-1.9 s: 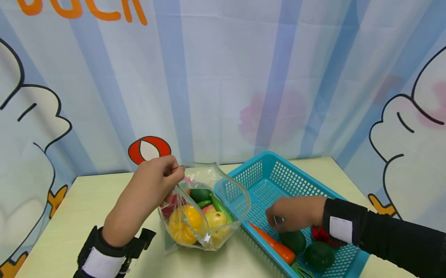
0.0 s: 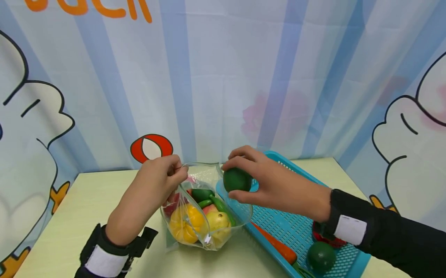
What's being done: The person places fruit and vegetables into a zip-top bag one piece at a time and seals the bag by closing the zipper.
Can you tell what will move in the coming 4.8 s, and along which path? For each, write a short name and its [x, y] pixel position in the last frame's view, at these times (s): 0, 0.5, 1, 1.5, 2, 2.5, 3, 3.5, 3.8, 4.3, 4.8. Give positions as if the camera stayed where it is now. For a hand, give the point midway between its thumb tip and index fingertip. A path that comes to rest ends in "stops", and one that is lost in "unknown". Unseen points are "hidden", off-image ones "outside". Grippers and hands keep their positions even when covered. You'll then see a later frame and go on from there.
dark green avocado: [237, 180] [210, 205] [201, 206] [206, 202] stops
orange carrot with green top: [280, 246] [280, 246] [280, 246] [280, 246] [280, 246] [281, 247] [275, 238] [260, 204] [253, 186] [233, 201] [206, 206]
right hand: [226, 181] [204, 203] [214, 202] [244, 175] [255, 215] [260, 231] [251, 218] [245, 193] [242, 177] [226, 200] [214, 208]

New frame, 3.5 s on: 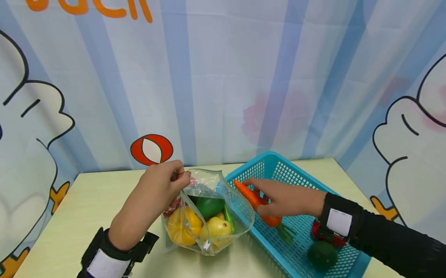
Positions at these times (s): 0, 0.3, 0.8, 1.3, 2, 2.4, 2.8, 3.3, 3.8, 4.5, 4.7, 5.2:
orange carrot with green top: [260, 205] [254, 187] [234, 203] [206, 207] [213, 213] [209, 213] stops
red bell pepper: [328, 236] [328, 236] [328, 236] [328, 236] [328, 236] [328, 236] [328, 236] [328, 236] [331, 237] [320, 229] [306, 218] [261, 187]
right hand: [245, 193] [242, 178] [227, 201] [214, 208] [205, 196] [248, 173] [279, 183] [299, 208] [309, 228] [303, 221] [290, 211] [252, 185]

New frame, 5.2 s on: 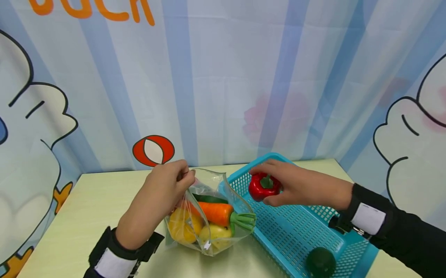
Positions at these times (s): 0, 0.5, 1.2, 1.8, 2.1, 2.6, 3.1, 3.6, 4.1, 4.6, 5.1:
red bell pepper: [265, 186] [234, 189] [206, 188] [208, 187] [199, 188] stops
dark green avocado: [321, 263] [321, 263] [321, 263] [321, 263] [321, 263] [321, 263] [312, 264] [269, 206] [233, 189] [221, 189] [223, 188]
right hand: [254, 186] [227, 188] [207, 185] [209, 182] [225, 174] [288, 234] [300, 258] [261, 207] [227, 189] [217, 188] [228, 179]

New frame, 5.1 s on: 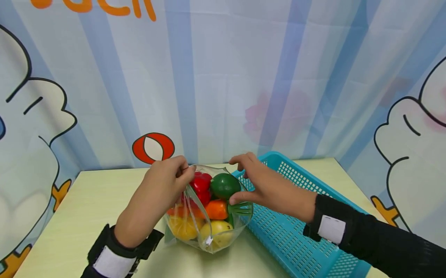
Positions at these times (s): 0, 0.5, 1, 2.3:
right hand: [229, 177] [251, 204] [250, 206] unknown

